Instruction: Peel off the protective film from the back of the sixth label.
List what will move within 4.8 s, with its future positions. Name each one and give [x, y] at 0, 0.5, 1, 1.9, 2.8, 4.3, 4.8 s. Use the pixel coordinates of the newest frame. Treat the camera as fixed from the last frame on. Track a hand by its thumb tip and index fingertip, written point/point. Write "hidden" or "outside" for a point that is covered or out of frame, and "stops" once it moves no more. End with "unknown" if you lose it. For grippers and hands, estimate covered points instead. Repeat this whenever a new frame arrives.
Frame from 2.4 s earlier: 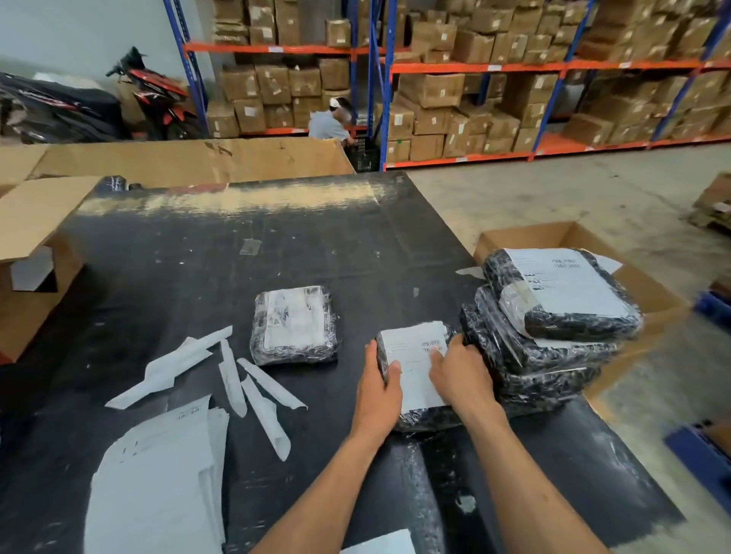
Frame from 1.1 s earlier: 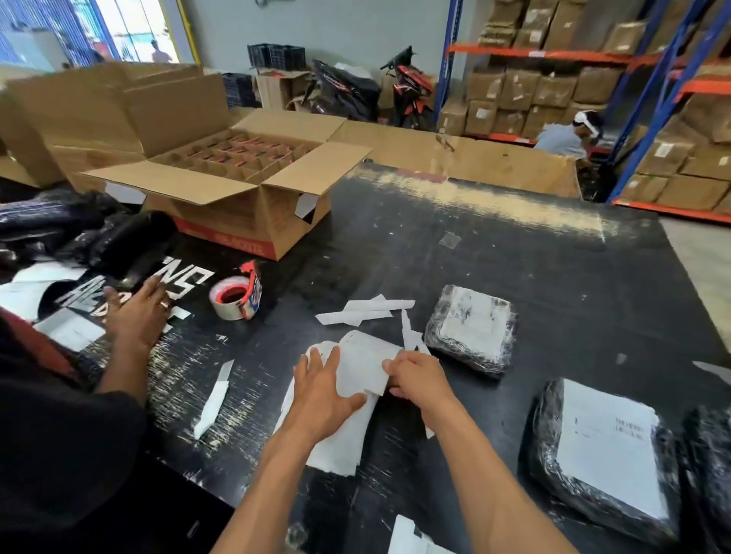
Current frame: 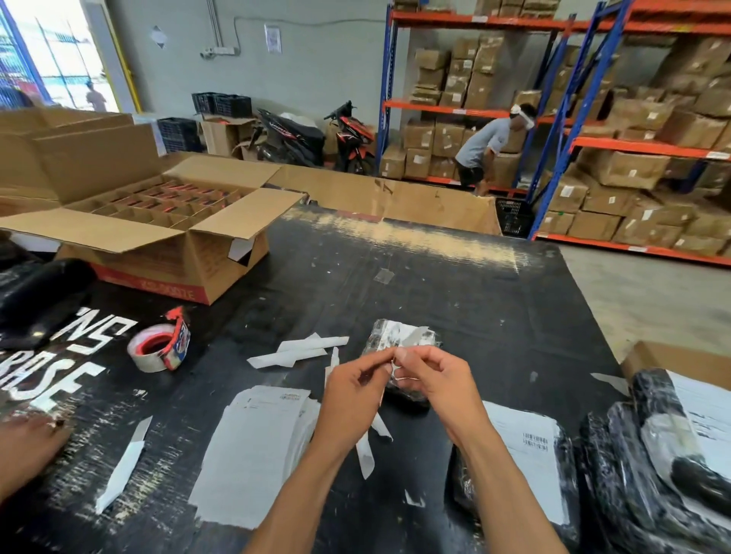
white shipping label: [402, 340] [412, 348] [404, 336] [376, 324] [340, 286] [280, 226] [398, 309]
white label backing film: hidden hidden hidden [389, 311] [386, 307] [335, 356] [326, 347]
left hand: [385, 366]/[398, 345] [399, 373]/[412, 350] [402, 346]/[404, 343] [362, 312]/[368, 320] [308, 257]/[317, 275] [262, 208]/[269, 210] [400, 319]/[400, 319]
right hand: [399, 351]/[394, 355] [420, 349]/[407, 360] [405, 341]/[392, 346] [379, 313]/[372, 324] [424, 322]/[427, 338] [352, 344]/[359, 351] [399, 285]/[396, 306]

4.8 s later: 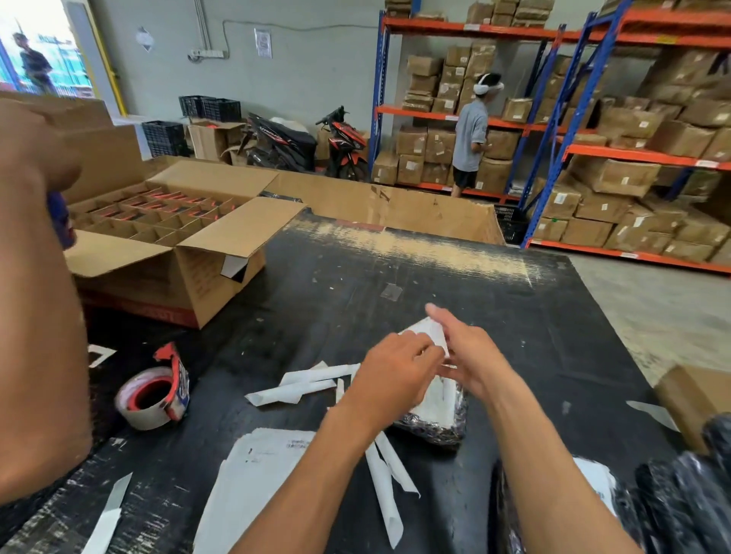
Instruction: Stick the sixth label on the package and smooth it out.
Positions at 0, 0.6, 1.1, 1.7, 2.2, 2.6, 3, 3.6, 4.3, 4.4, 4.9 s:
black plastic-wrapped package: [432, 406] [432, 406] [432, 406] [432, 406] [432, 406] [432, 406] [432, 406] [432, 406] [432, 406] [432, 406] [424, 389]
white shipping label: [425, 339] [441, 352] [427, 374] [426, 380] stops
left hand: [431, 354]/[431, 355] [416, 348]/[414, 348] [405, 371]/[399, 368] [400, 374]/[395, 372] [407, 386]/[401, 364] [389, 377]/[383, 353] [391, 376]/[386, 357] [405, 366]/[393, 364] [409, 354]/[382, 364] [398, 351]/[383, 365] [399, 336]/[382, 357]
right hand: [425, 311]/[420, 334] [458, 357]/[453, 351] [448, 387]/[458, 369] [447, 390]/[455, 378] [424, 410]/[452, 373] [434, 399]/[447, 361] [409, 370]/[404, 351] [433, 374]/[472, 375] [429, 360]/[459, 373] [445, 359]/[460, 375] [461, 347]/[469, 364]

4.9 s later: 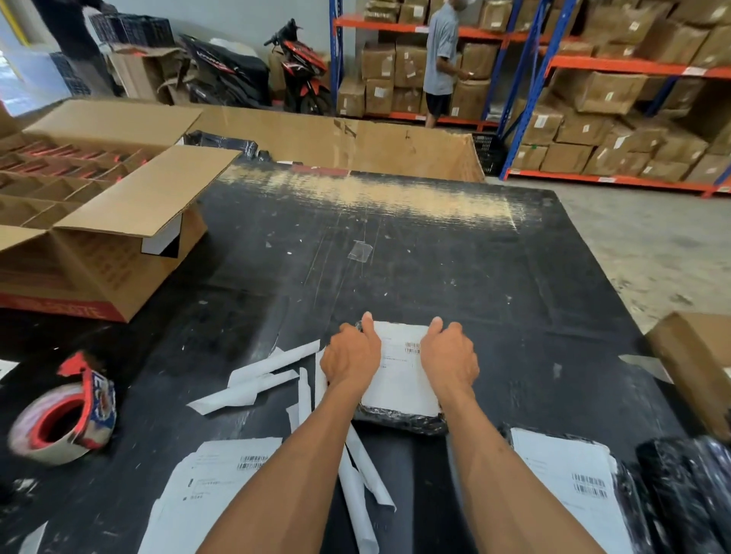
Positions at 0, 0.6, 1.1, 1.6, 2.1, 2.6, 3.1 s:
black plastic-wrapped package: [400, 375] [445, 354] [598, 517] [607, 535] outside stops
black plastic-wrapped package: outside outside outside outside outside [627, 431] [598, 454]
white shipping label: [400, 367] [453, 351] [618, 523] [630, 541] outside stops
left hand: [367, 313]/[350, 336] [411, 299]/[402, 316] [542, 430]/[531, 450] [537, 444]/[503, 428] outside [637, 448]/[611, 420] [600, 475]/[576, 444]
right hand: [441, 319]/[450, 334] [492, 328]/[481, 344] [648, 473]/[667, 473] [640, 488]/[681, 475] outside outside [701, 490]/[720, 432]

